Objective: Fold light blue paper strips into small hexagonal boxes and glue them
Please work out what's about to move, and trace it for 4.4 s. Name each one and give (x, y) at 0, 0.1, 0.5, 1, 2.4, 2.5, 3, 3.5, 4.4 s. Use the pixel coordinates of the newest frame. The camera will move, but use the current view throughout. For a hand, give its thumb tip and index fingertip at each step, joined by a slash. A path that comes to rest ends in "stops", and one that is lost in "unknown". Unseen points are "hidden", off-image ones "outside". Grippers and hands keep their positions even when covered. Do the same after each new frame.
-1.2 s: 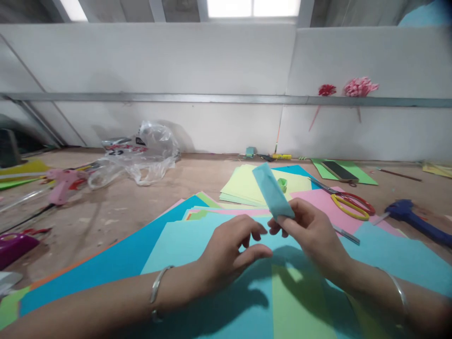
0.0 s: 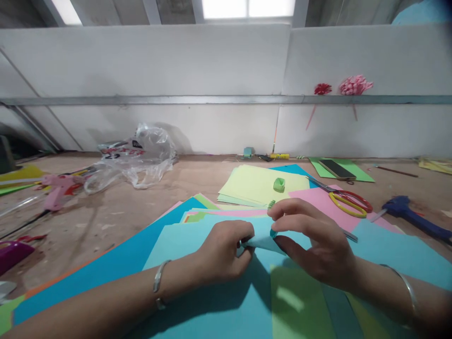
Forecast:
light blue folded paper: (263, 237) (264, 238) (265, 238) (262, 238) (261, 230) (261, 231) (262, 234) (264, 224) (260, 223)
left hand: (245, 251)/(246, 253) (246, 250)/(247, 252) (253, 254)/(263, 254) (249, 255)/(266, 259) (265, 244)/(261, 252) (265, 246)/(261, 254) (265, 255)/(266, 255) (263, 234)/(261, 221) (251, 224)/(251, 229)
right hand: (280, 233)/(274, 237) (282, 232)/(277, 237) (282, 227)/(285, 229) (275, 233)/(285, 252) (276, 227)/(273, 228) (276, 227)/(272, 230) (280, 226)/(280, 221) (283, 210)/(274, 196) (267, 224)/(264, 216)

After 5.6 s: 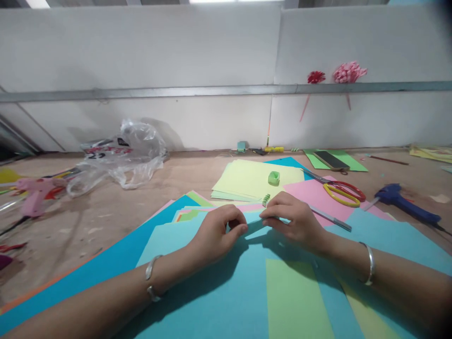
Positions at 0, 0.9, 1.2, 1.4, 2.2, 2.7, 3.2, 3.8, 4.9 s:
light blue folded paper: (254, 225) (255, 218) (254, 216) (254, 218) (253, 214) (256, 216) (256, 215) (256, 215) (256, 230)
left hand: (245, 223)/(243, 231) (244, 220)/(247, 223) (244, 222)/(246, 225) (243, 222)/(247, 225) (238, 222)/(248, 221) (242, 225)/(251, 225) (239, 223)/(249, 226) (245, 223)/(248, 223) (246, 237)/(241, 245)
right hand: (264, 218)/(261, 220) (268, 220)/(275, 211) (269, 217)/(275, 215) (267, 218)/(275, 216) (265, 215)/(273, 216) (267, 215)/(273, 217) (267, 213)/(269, 213) (268, 210)/(261, 203) (268, 225)/(276, 241)

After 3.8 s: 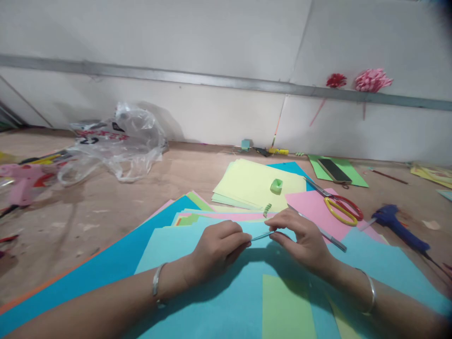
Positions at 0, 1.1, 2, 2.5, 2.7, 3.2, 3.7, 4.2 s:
light blue folded paper: (259, 234) (256, 244) (253, 246) stops
left hand: (247, 241)/(250, 242) (245, 251)/(240, 257) (250, 302)/(235, 262) (252, 308)/(233, 258) (252, 303)/(232, 258) (257, 297)/(242, 250) (255, 292)/(242, 253) (253, 293)/(242, 252)
right hand: (272, 232)/(265, 225) (268, 243)/(274, 258) (275, 263)/(277, 270) (273, 265)/(278, 272) (273, 267)/(279, 274) (270, 267)/(279, 276) (270, 260)/(254, 244) (267, 252)/(255, 236)

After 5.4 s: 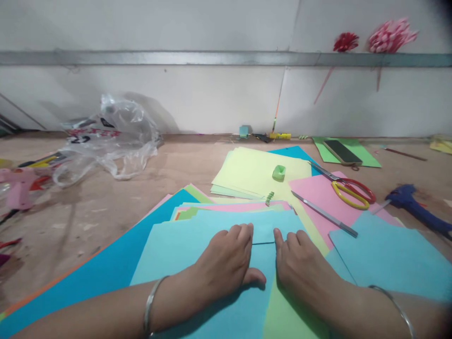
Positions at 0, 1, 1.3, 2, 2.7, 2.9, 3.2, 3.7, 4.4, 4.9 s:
light blue folded paper: (261, 234) (249, 237) (246, 238) (250, 236) (256, 237) (252, 236) (248, 237) (252, 237) (257, 226) (252, 235)
left hand: (264, 289)/(243, 244) (251, 282)/(231, 245) (247, 279)/(224, 248) (260, 298)/(244, 241) (266, 332)/(256, 241) (265, 328)/(246, 243) (254, 310)/(230, 252) (242, 244)/(246, 225) (246, 228)/(244, 237) (243, 219)/(235, 236)
right hand: (287, 255)/(275, 233) (275, 247)/(256, 231) (274, 247)/(257, 231) (274, 246)/(257, 230) (272, 247)/(262, 237) (273, 247)/(258, 231) (273, 248)/(257, 231) (274, 239)/(257, 227) (286, 214)/(284, 215) (276, 222)/(267, 214)

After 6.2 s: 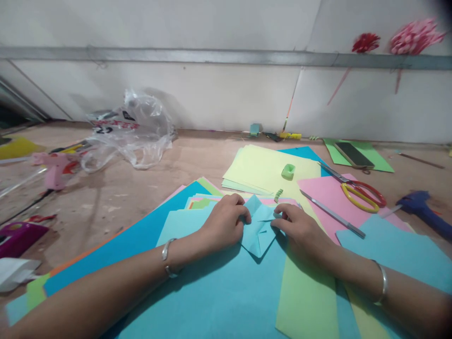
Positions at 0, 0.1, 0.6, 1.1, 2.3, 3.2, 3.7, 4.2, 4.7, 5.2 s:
light blue folded paper: (258, 227) (259, 227) (261, 230) (257, 240) (263, 228) (266, 227) (266, 224) (264, 223) stops
left hand: (237, 221)/(249, 224) (237, 222)/(249, 225) (241, 226)/(247, 218) (242, 229)/(249, 236) (257, 261)/(246, 244) (256, 236)/(250, 237) (253, 228)/(248, 233) (250, 226)/(245, 230) stops
right hand: (284, 223)/(274, 229) (283, 223)/(273, 227) (278, 223)/(274, 227) (275, 235)/(269, 238) (271, 246)/(269, 246) (275, 235)/(285, 246) (276, 228)/(285, 240) (278, 225)/(277, 230) (273, 226)/(268, 226) (276, 222)/(269, 224)

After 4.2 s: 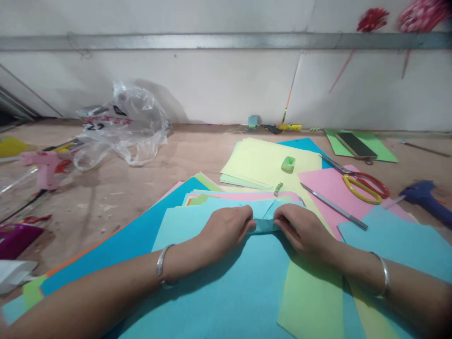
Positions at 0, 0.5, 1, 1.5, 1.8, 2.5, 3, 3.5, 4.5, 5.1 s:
light blue folded paper: (263, 218) (262, 219) (261, 217) (261, 217) (259, 217) (259, 219) (262, 221) (263, 224) (263, 214) (253, 222)
left hand: (249, 221)/(245, 225) (249, 222)/(245, 225) (250, 219)/(244, 224) (246, 221)/(243, 222) (244, 220)/(241, 216) (246, 223)/(240, 215) (241, 221)/(242, 228) (246, 237)/(241, 237) (255, 218)/(244, 219) (275, 234)/(279, 213)
right hand: (278, 219)/(276, 224) (273, 220)/(267, 221) (275, 217)/(269, 219) (274, 215)/(272, 221) (274, 215)/(272, 220) (273, 214)/(267, 189) (280, 213)/(275, 224) unknown

